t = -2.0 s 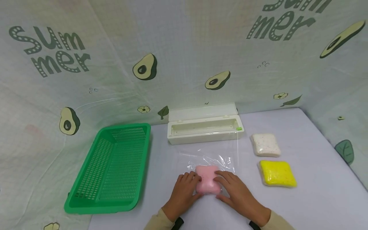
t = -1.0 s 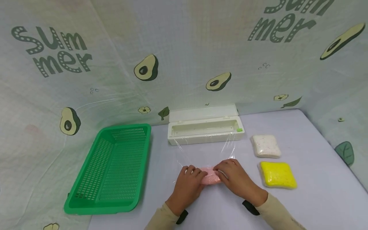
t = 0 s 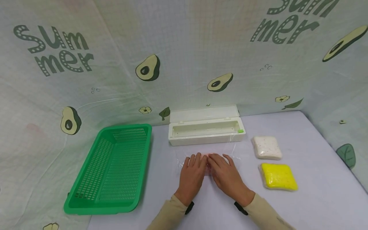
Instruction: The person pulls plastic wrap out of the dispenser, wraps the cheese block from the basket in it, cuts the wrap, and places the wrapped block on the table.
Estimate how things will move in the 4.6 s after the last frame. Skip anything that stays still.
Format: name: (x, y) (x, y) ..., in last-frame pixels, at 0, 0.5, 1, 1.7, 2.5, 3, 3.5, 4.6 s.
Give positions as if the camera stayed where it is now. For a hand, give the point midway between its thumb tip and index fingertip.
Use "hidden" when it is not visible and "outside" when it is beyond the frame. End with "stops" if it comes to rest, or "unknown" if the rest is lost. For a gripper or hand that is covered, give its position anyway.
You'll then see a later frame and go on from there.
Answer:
pink cheese block: (207, 165) (207, 160) (206, 156) stops
left hand: (205, 165) (204, 158) (206, 160) (205, 159) (221, 147) (241, 131) (244, 132) (245, 131)
right hand: (212, 166) (212, 162) (212, 160) (243, 132) stops

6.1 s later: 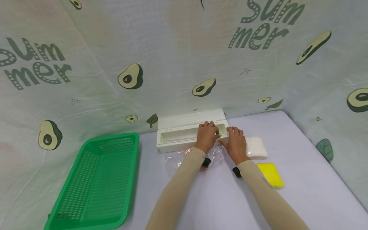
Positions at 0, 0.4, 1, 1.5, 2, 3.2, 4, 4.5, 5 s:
small green slide cutter: (218, 135) (218, 135) (217, 135) (216, 135) (214, 135) (173, 141) (160, 144) hidden hidden
left hand: (222, 136) (220, 136) (217, 136) (220, 136) (217, 137) (174, 142) (158, 144) (175, 145) (174, 144)

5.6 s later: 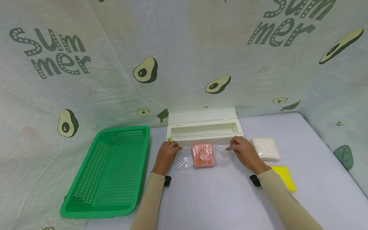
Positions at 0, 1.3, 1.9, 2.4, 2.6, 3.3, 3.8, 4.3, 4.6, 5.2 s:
pink cheese block: (204, 155) (203, 164) (204, 164) (203, 165) (203, 166) (202, 165) (203, 166) stops
clear plastic wrap sheet: (204, 156) (202, 163) (206, 171) (203, 164) (203, 163) (202, 162) (203, 163) stops
left hand: (181, 150) (202, 166) (200, 177) (203, 176) (201, 172) (198, 168) (202, 175) (202, 178) (203, 175) (194, 157)
right hand: (233, 150) (210, 168) (218, 179) (214, 172) (212, 167) (205, 170) (208, 172) (210, 174) (208, 173) (206, 151)

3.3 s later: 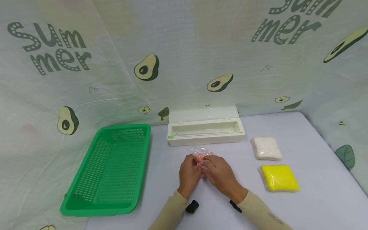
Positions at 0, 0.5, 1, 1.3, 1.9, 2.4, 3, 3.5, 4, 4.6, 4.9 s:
pink cheese block: (204, 164) (205, 165) (206, 166) (206, 166) (206, 167) (206, 167) (207, 168) (208, 170) (208, 172) stops
clear plastic wrap sheet: (203, 161) (204, 162) (205, 163) (205, 163) (205, 163) (206, 163) (207, 165) (207, 169) (208, 172) stops
left hand: (199, 167) (204, 174) (203, 177) (204, 174) (195, 156) (195, 153) (200, 156) (200, 166) (206, 176) (206, 178) (206, 179)
right hand: (206, 169) (209, 171) (211, 173) (209, 172) (207, 150) (210, 151) (210, 153) (212, 162) (213, 174) (218, 178) (216, 175)

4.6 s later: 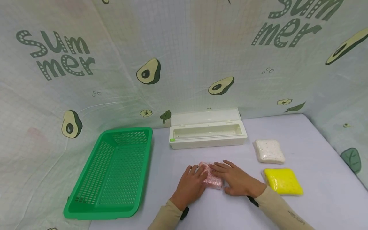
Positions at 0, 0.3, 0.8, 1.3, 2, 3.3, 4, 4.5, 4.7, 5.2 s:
pink cheese block: (210, 176) (210, 176) (210, 176) (214, 175) (220, 178) (229, 155) stops
clear plastic wrap sheet: (210, 176) (210, 176) (210, 176) (214, 175) (220, 178) (229, 155) stops
left hand: (208, 181) (208, 182) (208, 181) (209, 176) (211, 179) (226, 159) (227, 158) (217, 160) (208, 158) (188, 152)
right hand: (220, 181) (219, 178) (217, 176) (220, 169) (225, 179) (239, 159) (239, 158) (241, 159) (243, 157) (250, 153)

